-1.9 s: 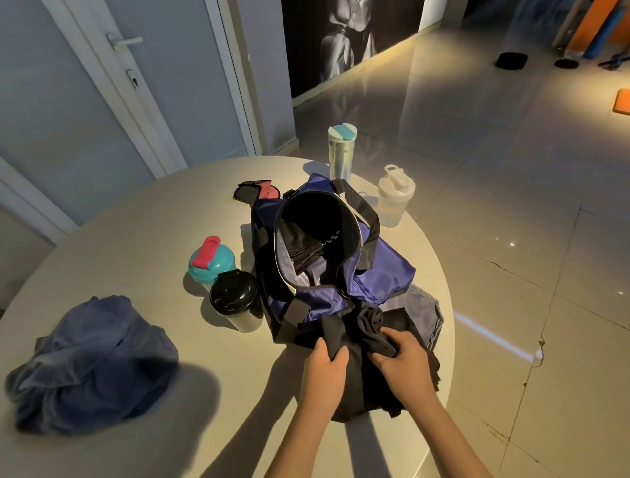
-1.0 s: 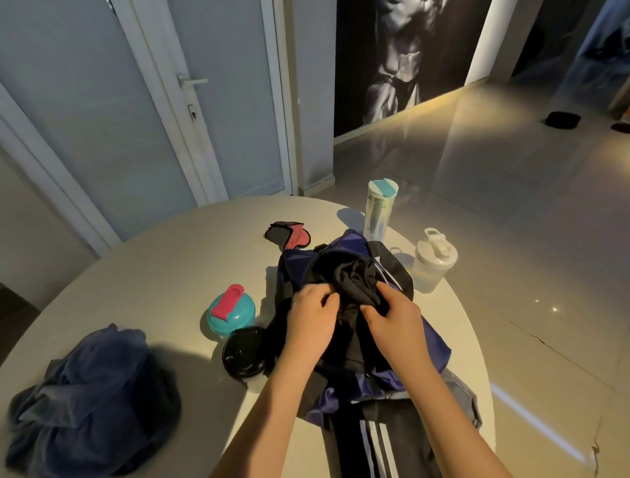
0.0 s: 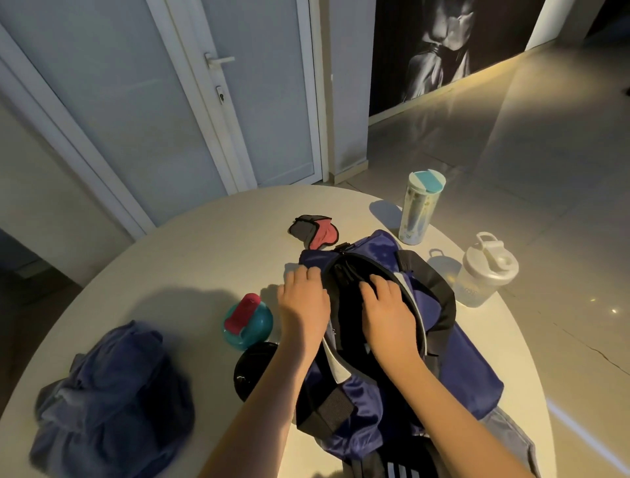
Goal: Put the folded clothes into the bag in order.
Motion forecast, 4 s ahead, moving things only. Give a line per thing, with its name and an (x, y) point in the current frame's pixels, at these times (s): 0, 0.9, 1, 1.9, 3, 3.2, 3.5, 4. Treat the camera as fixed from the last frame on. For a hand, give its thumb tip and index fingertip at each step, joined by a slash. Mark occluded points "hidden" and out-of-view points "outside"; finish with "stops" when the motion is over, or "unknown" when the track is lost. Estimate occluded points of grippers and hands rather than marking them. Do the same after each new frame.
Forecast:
plain black garment: (349, 306) (364, 297) (365, 298) (366, 300) (350, 331) stops
black garment with white stripes: (399, 465) (399, 465) (399, 465) (399, 465) outside outside (423, 474) (424, 371)
blue duffel bag: (379, 340) (383, 336) (385, 336) (388, 338) (381, 376) stops
left hand: (321, 289)/(317, 283) (380, 293)/(373, 283) (393, 306)/(388, 289) (393, 317)/(388, 293) outside outside/(372, 477) outside (399, 402)/(418, 382)
right hand: (375, 318)/(369, 289) (429, 311)/(417, 267) (430, 310)/(420, 266) (441, 330)/(428, 287) outside outside outside (435, 395)/(452, 384)

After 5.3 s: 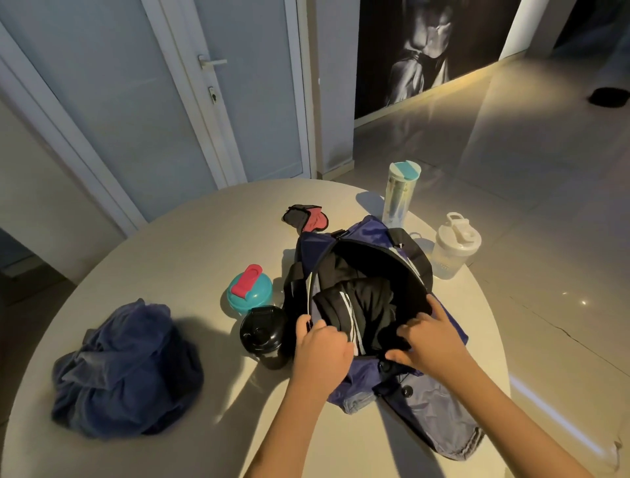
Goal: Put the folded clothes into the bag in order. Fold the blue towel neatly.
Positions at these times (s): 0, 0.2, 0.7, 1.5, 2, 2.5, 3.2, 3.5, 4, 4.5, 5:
blue towel: (128, 371) (128, 371) (128, 371) (128, 371) (128, 371) (128, 371) (126, 361) (114, 358) outside outside (147, 466)
left hand: (347, 345)/(336, 365) (375, 334)/(381, 319) (388, 344)/(390, 314) (380, 342)/(369, 338) (296, 381)/(306, 378) (117, 382)/(109, 362) (112, 356)/(106, 359) (68, 330)/(68, 345) outside outside (81, 442)/(84, 466)
right hand: (385, 359)/(406, 343) (433, 379)/(428, 366) (433, 379)/(429, 369) (421, 373)/(415, 362) (358, 371)/(352, 357) (187, 391)/(185, 373) (147, 389)/(152, 356) (146, 376)/(155, 351) (21, 341)/(35, 302) (49, 305)/(46, 308) (194, 401)/(192, 407)

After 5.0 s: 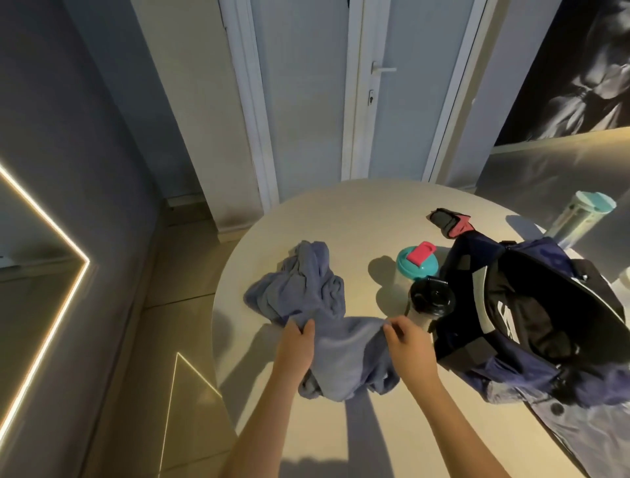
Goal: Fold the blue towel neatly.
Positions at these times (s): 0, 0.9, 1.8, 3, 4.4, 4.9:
blue towel: (345, 355) (346, 403) (346, 361) (333, 326) (330, 318) (333, 322)
left hand: (309, 317)/(310, 334) (342, 354)/(325, 347) (321, 319)/(303, 325) (295, 248)/(295, 251) (301, 320)/(298, 318) (294, 431)/(298, 411)
right hand: (387, 324)/(383, 328) (383, 371)/(385, 386) (410, 306)/(409, 314) (366, 277)/(378, 257) (373, 325)/(372, 325) (343, 408)/(338, 383)

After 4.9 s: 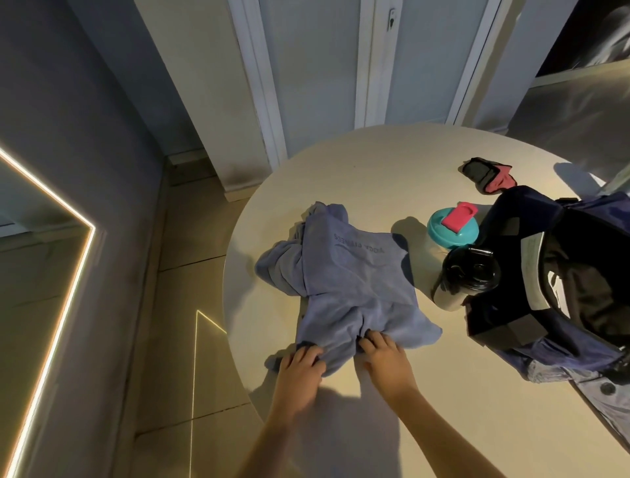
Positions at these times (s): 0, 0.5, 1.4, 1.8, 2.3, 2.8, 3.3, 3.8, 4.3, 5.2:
blue towel: (354, 296) (360, 309) (380, 349) (379, 355) (397, 391) (410, 432) (400, 400) (379, 355) (379, 359) (376, 370)
left hand: (315, 408)/(319, 389) (325, 349)/(328, 357) (342, 455)/(332, 464) (331, 433)/(333, 441) outside outside (317, 451)/(317, 458) (317, 369)/(312, 375) (320, 460)/(312, 473) (316, 413)/(310, 384)
right hand: (366, 384)/(360, 359) (406, 341)/(404, 350) outside outside (505, 465)/(497, 470) outside (504, 423)/(493, 425) (458, 380)/(462, 361) (475, 442)/(482, 455) (452, 423)/(448, 389)

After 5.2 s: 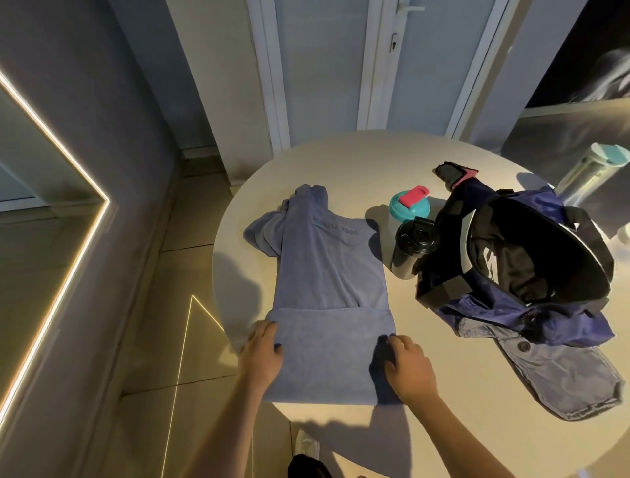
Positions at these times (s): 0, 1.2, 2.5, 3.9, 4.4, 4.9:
blue towel: (331, 313) (323, 288) (327, 269) (332, 341) (330, 341) (329, 322)
left hand: (277, 342)/(275, 321) (301, 216)/(296, 220) (280, 202)/(281, 205) (276, 427)/(278, 393) (264, 377)/(265, 386) (274, 299)/(269, 306)
right hand: (387, 358)/(390, 334) (354, 250)/(360, 254) (380, 219)/(378, 219) (387, 420)/(389, 402) (410, 394)/(394, 379) (390, 305)/(390, 310)

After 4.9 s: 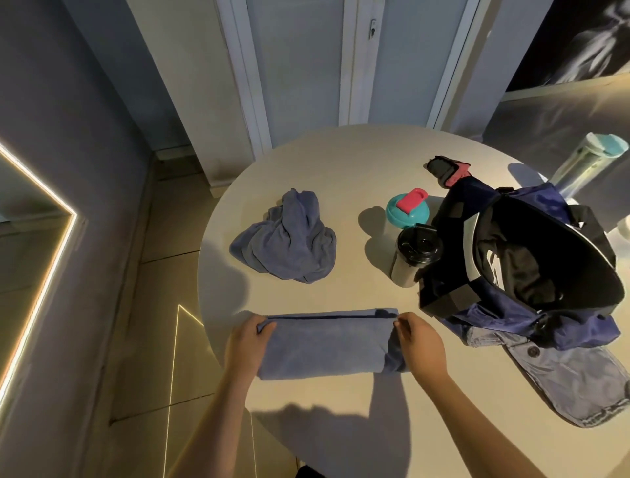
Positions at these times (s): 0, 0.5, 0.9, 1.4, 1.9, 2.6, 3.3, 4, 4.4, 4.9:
blue towel: (332, 345) (333, 342) (332, 336) (344, 360) (346, 364) (347, 367) (348, 370) (342, 368) stops
left hand: (270, 323)/(265, 334) (280, 319)/(276, 314) (278, 319)/(279, 317) (276, 404)/(282, 388) (281, 333)/(277, 342) (274, 368)/(266, 380) (285, 332)/(281, 325) (303, 349)/(296, 340) (300, 355)/(295, 344) (281, 351)/(278, 350)
right hand: (396, 321)/(396, 326) (389, 311)/(385, 308) (388, 317)/(392, 317) (420, 393)/(420, 390) (412, 355)/(413, 369) (423, 374)/(431, 400) (418, 340)/(412, 360) (385, 357)/(392, 343) (371, 379)/(384, 350) (375, 397)/(378, 381)

